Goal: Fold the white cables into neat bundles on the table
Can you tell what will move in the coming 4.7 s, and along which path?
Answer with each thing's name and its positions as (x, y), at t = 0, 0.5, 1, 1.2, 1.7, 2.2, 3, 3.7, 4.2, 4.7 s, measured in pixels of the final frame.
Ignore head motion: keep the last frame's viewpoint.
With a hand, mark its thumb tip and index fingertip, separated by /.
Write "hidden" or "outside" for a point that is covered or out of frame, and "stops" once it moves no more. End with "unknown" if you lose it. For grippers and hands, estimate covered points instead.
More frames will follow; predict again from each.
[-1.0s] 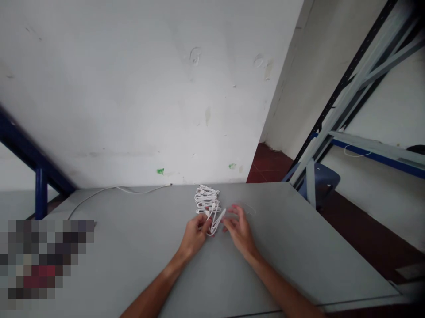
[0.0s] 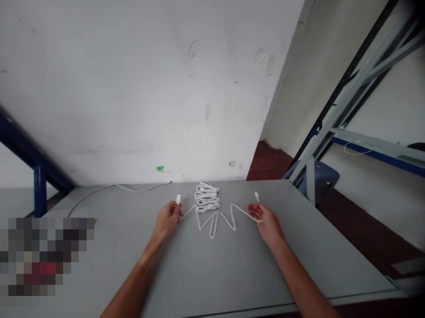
white charging cable: (214, 223) (206, 220) (208, 220) (210, 221) (211, 221) (211, 222) (211, 223) (211, 210) (210, 210) (211, 214)
left hand: (185, 204)/(182, 211) (181, 204)/(176, 211) (192, 207)/(190, 212) (200, 213)/(198, 217) (200, 214)/(200, 217) (200, 215)/(201, 217) (208, 228)/(201, 214) (182, 203)/(180, 212) (165, 197)/(167, 204) (190, 208)/(184, 217)
right hand: (256, 204)/(254, 207) (243, 206)/(242, 208) (236, 210)/(235, 210) (230, 214)/(228, 217) (230, 215)/(228, 218) (231, 213)/(225, 214) (228, 212)/(227, 218) (242, 206)/(243, 216) (250, 200)/(251, 207) (232, 207)/(234, 215)

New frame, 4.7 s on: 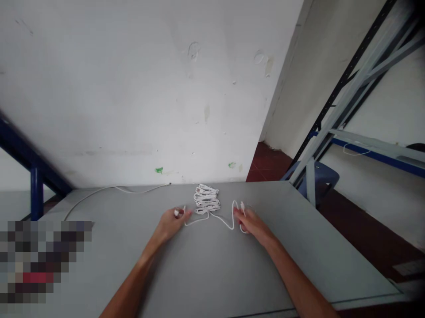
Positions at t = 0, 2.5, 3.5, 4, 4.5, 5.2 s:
left hand: (189, 211)/(183, 219) (211, 216)/(215, 212) (218, 232)/(218, 225) (209, 215)/(212, 217) stops
right hand: (232, 209)/(234, 217) (213, 211)/(211, 211) (211, 211)/(210, 214) unknown

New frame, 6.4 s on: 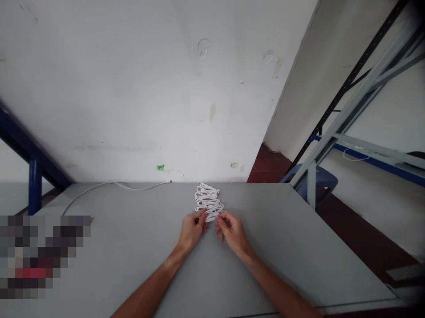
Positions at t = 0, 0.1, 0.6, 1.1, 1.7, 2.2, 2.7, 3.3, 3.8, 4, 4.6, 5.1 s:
left hand: (209, 212)/(211, 211) (209, 213)/(211, 212) (216, 218)/(219, 223) (214, 218)/(216, 214) (218, 221)/(221, 213) (218, 220)/(222, 226) (214, 219)/(215, 233) (217, 220)/(219, 232) (215, 219)/(218, 231) (215, 221)/(217, 234) (213, 223)/(218, 226) (214, 220)/(214, 225)
right hand: (215, 216)/(215, 221) (215, 216)/(215, 222) (216, 216)/(217, 221) (218, 215)/(217, 217) (222, 214)/(223, 213) (221, 213)/(218, 210) (217, 216)/(215, 215) (218, 215)/(221, 216) (217, 215)/(218, 215) stops

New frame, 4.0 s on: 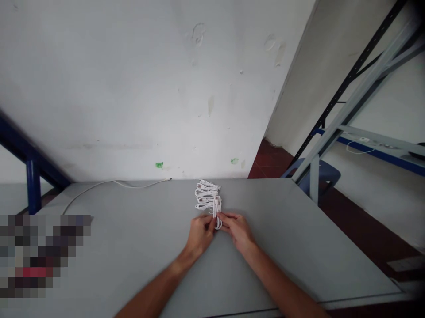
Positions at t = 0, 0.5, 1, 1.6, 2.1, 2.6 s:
left hand: (216, 218)/(218, 231) (213, 220)/(219, 224) (214, 217)/(214, 222) (209, 216)/(213, 220) (209, 223)/(214, 225) (210, 226)/(215, 229)
right hand: (217, 214)/(217, 214) (213, 213)/(214, 212) (211, 212)/(216, 212) (211, 212)/(214, 215) (217, 221)/(210, 219) (219, 222)/(211, 223)

